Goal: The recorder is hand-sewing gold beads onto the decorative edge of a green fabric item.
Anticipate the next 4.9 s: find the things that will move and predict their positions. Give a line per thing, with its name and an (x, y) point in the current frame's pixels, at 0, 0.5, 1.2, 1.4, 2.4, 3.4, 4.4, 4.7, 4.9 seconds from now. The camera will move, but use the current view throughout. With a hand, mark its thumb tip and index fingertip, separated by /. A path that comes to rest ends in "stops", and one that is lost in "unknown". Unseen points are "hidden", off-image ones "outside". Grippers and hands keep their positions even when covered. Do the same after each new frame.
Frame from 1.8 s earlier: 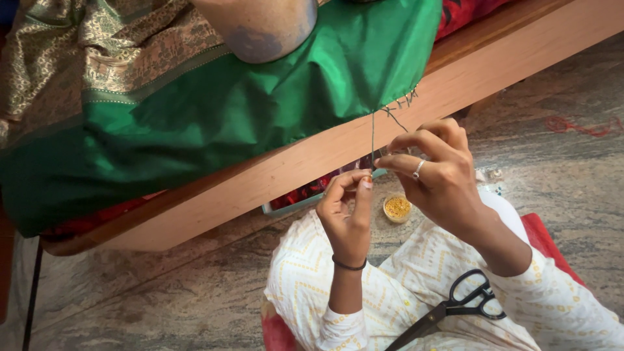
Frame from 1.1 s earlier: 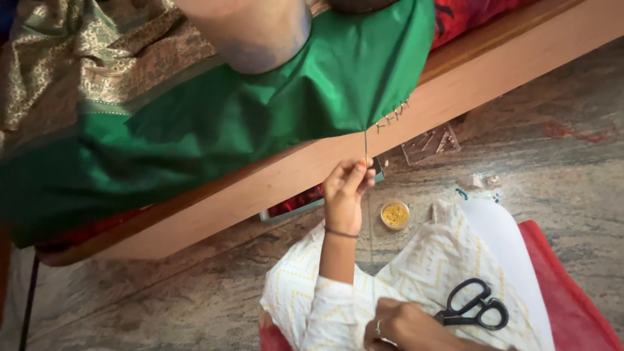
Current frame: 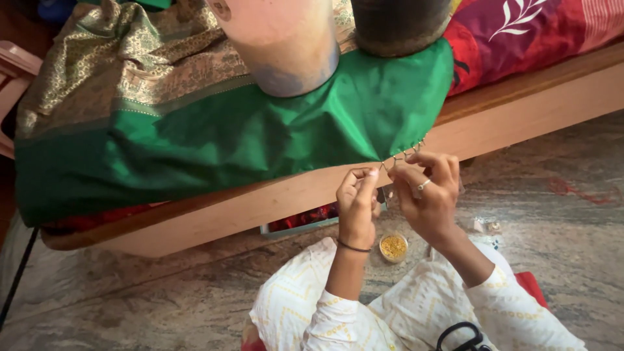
dark green thread: (384, 168) (389, 155) (392, 152) (386, 161) (388, 166) (390, 167) (399, 160) (394, 159) (392, 163)
left hand: (371, 170)/(374, 177) (383, 144)/(389, 154) (384, 150)/(387, 152) (378, 164)/(374, 159) (372, 172)/(375, 179) (371, 154)/(382, 169) (390, 159)/(389, 156) (385, 157)/(384, 156) (383, 162)/(382, 160)
right hand: (397, 174)/(395, 171) (400, 175)/(390, 162) (397, 153)/(397, 149) (395, 167)/(395, 164) (400, 171)/(399, 170) (405, 176)/(397, 171) (416, 156)/(419, 143) (400, 162)/(398, 155) (397, 167)/(400, 160)

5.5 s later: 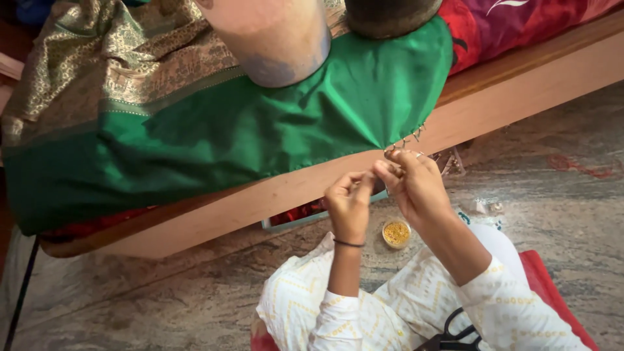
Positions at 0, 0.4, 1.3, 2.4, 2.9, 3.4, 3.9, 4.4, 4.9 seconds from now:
black-handled scissors: (449, 337) (449, 337) (484, 289) (506, 234) outside outside stops
dark green thread: (379, 168) (394, 163) (383, 151) (374, 177) (399, 194) (433, 234) (473, 233) (489, 224) (472, 218)
left hand: (368, 173)/(371, 177) (388, 170)/(385, 177) (382, 152)/(382, 153) (371, 159)/(367, 159) (404, 145)/(401, 138) (426, 188)/(428, 188) (380, 204)/(379, 206) (403, 202)/(401, 202) (406, 206)/(405, 204)
right hand: (397, 151)/(391, 155) (404, 152)/(400, 154) (509, 318)/(496, 292) (505, 266)/(515, 253) outside (443, 253)/(438, 231) (536, 238)/(537, 234) (527, 232)/(527, 233) (489, 214)/(489, 199)

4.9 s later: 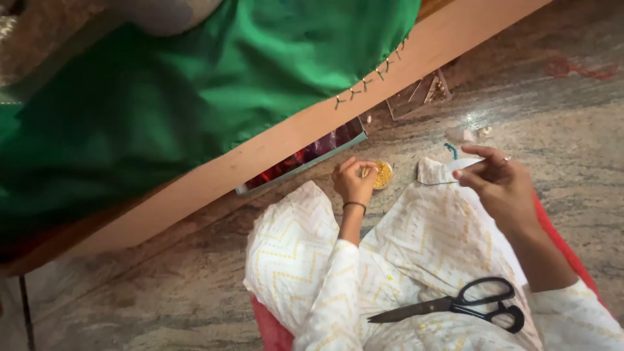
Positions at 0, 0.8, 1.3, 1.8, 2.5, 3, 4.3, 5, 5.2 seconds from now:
dark green thread: (441, 182) (374, 194) (371, 196) (369, 195) (366, 186) (329, 147) (317, 150) (361, 112) (413, 136)
sewing needle: (365, 174) (368, 188) (366, 191) (366, 189) (364, 181) (323, 129) (306, 122) (455, 123) (510, 154)
left hand: (374, 171)/(372, 168) (357, 190)/(369, 183) (354, 191)/(368, 189) (352, 188)/(368, 186) (345, 175)/(356, 170) (305, 130)/(306, 125) (304, 132)/(314, 134) (331, 143)/(334, 136) (326, 137)/(331, 130)
right hand: (459, 175)/(459, 157) (384, 206)/(385, 203) (381, 208)/(379, 201) (380, 206)/(378, 198) (373, 184)/(374, 178) (331, 135)/(329, 129) (330, 144)/(332, 131) (486, 98)/(484, 100) (533, 135)/(535, 138)

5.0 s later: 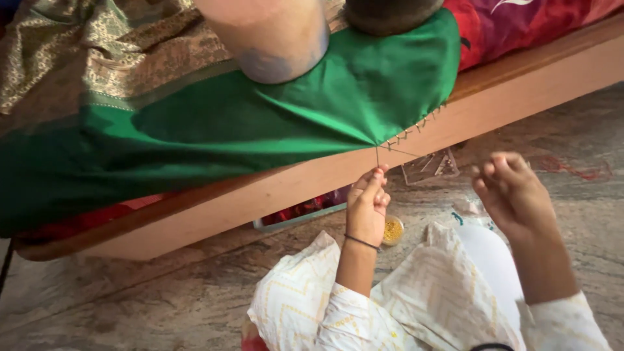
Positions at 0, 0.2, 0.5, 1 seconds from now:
dark green thread: (405, 153) (443, 180) (456, 181) (386, 172)
sewing needle: (480, 174) (521, 210) (552, 218) (404, 195)
left hand: (377, 173)/(381, 168) (374, 168)/(377, 164) (369, 163)/(371, 159) (381, 203)/(377, 203)
right hand: (506, 158)/(504, 159) (541, 197)/(542, 199) (566, 199)/(569, 205) (423, 189)/(416, 182)

